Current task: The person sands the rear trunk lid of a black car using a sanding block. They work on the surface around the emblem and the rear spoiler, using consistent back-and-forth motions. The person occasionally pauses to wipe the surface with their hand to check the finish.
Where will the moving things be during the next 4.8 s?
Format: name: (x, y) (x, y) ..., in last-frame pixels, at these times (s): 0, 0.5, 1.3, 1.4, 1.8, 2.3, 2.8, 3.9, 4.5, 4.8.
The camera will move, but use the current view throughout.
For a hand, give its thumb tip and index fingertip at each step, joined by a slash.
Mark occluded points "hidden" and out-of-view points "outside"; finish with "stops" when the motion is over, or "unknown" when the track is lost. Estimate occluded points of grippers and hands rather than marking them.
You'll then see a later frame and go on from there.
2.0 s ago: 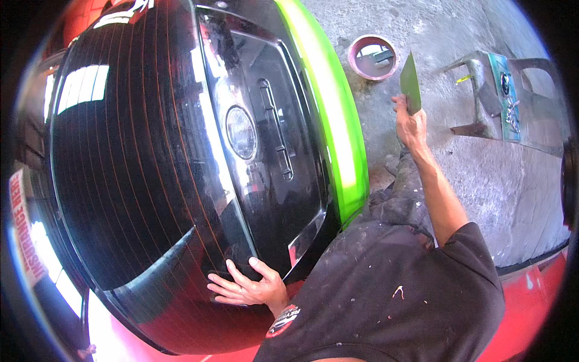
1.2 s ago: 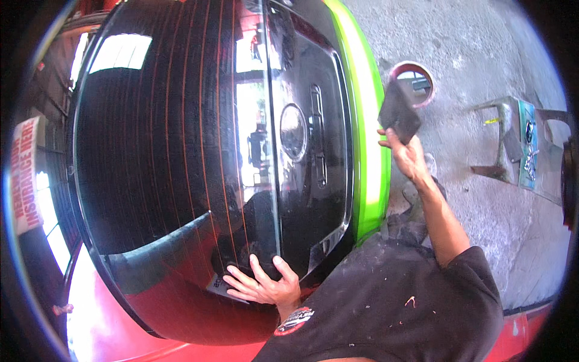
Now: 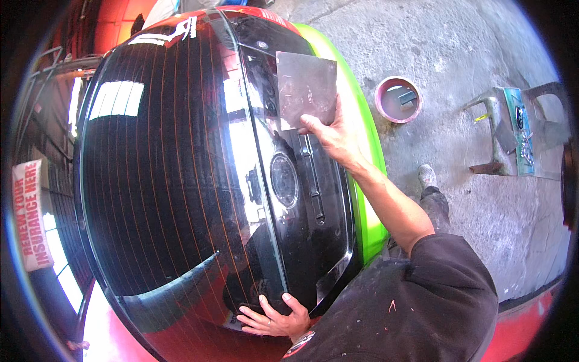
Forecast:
flat square gray-brown sanding sheet: (306, 89) (294, 100) (304, 84) (289, 99) (295, 90) (299, 87) (293, 90) (288, 99) (302, 193) (301, 189)
right hand: (302, 118)/(314, 92) (295, 124)/(306, 98) (303, 106)/(315, 85) (299, 117)/(308, 94) (300, 110)/(310, 87) (301, 111)/(313, 89) (296, 111)/(306, 89) (295, 123)/(304, 98) (312, 177)/(293, 157) (307, 173)/(284, 159)

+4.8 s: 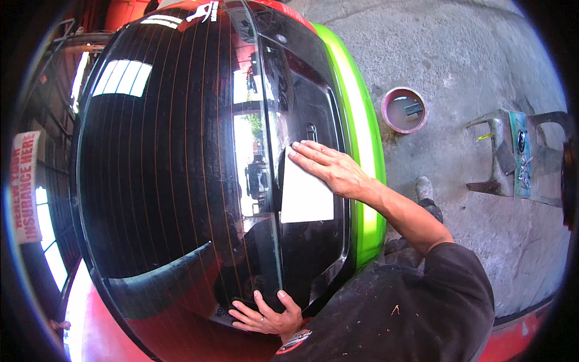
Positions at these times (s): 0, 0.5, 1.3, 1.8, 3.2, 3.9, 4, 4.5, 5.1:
flat square gray-brown sanding sheet: (307, 186) (304, 188) (291, 184) (283, 180) (270, 182) (270, 180) (272, 178) (274, 183) (279, 184)
right hand: (314, 172)/(293, 155) (315, 173)/(293, 153) (302, 183)/(292, 148) (296, 180)/(288, 143) (287, 188)/(287, 150) (288, 183)/(287, 146) (289, 185)/(289, 148) (290, 184)/(288, 148) (294, 184)/(287, 146)

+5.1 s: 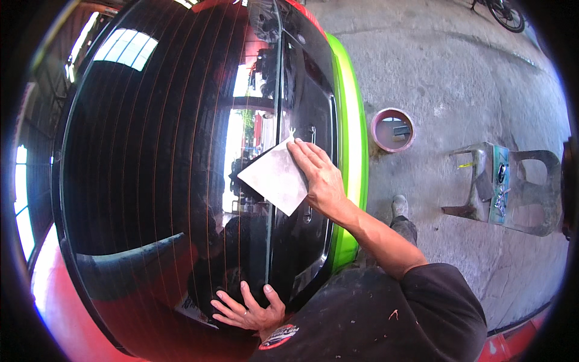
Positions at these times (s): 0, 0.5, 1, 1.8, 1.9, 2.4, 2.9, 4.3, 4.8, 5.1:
flat square gray-brown sanding sheet: (277, 176) (279, 174) (267, 166) (265, 167) (265, 158) (266, 166) (268, 169) (283, 128) (303, 194) (280, 181)
right hand: (290, 178)/(291, 140) (292, 176)/(291, 139) (289, 173)/(293, 137) (283, 178)/(292, 139) (285, 173)/(292, 134) (284, 177)/(292, 138) (287, 175)/(290, 139) (301, 144)/(306, 113) (312, 190)/(314, 158) (294, 187)/(299, 151)

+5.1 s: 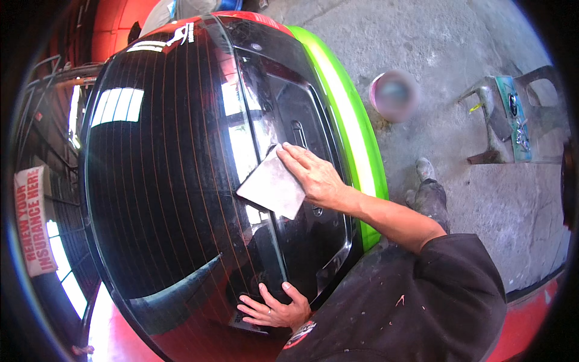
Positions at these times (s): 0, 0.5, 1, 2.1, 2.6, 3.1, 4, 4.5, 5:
flat square gray-brown sanding sheet: (275, 183) (260, 179) (251, 174) hidden (319, 217) (355, 169) (264, 86) (247, 113) (254, 127)
left hand: (281, 285)/(259, 286) (283, 285)/(260, 286) (283, 285)/(260, 284) (282, 283)/(261, 283) (311, 276)/(283, 267) (335, 205)/(333, 202) (324, 158)/(314, 162) (283, 144)/(281, 132) (280, 145)/(286, 135)
right hand: (291, 184)/(283, 150) (277, 188)/(277, 149) (280, 179)/(275, 143) (299, 137)/(297, 116) (331, 244)/(332, 242) (372, 121)/(341, 111) (287, 105)/(277, 111) (266, 123)/(261, 128) (266, 128)/(259, 134)

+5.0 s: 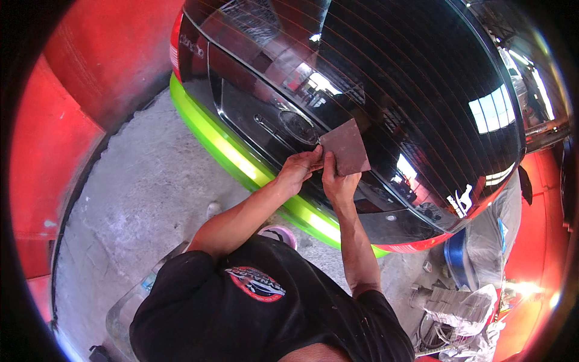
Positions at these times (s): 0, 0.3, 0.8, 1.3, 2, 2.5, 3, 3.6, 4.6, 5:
left hand: (318, 147)/(320, 158) (317, 147)/(320, 157) (282, 187)/(282, 185) (199, 258)/(196, 264) (199, 250)/(200, 256) (203, 245)/(203, 251) (203, 246)/(201, 251) (201, 247)/(201, 252) (211, 241)/(208, 247) (208, 246)/(206, 252)
right hand: (331, 153)/(333, 145) (331, 151)/(333, 146) (334, 152)/(342, 144) (331, 151)/(340, 144) (330, 147)/(334, 141) (332, 148)/(338, 141) (331, 146)/(338, 140) (329, 146)/(337, 138) (339, 156)/(345, 147) (338, 151)/(339, 149)

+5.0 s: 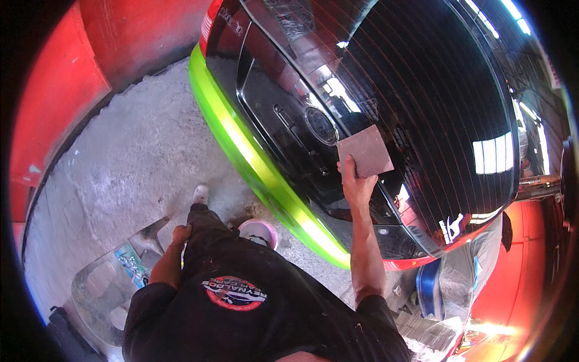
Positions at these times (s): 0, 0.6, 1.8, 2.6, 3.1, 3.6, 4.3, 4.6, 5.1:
flat square gray-brown sanding sheet: (365, 153) (358, 142) (363, 159) (371, 149) (368, 151) stops

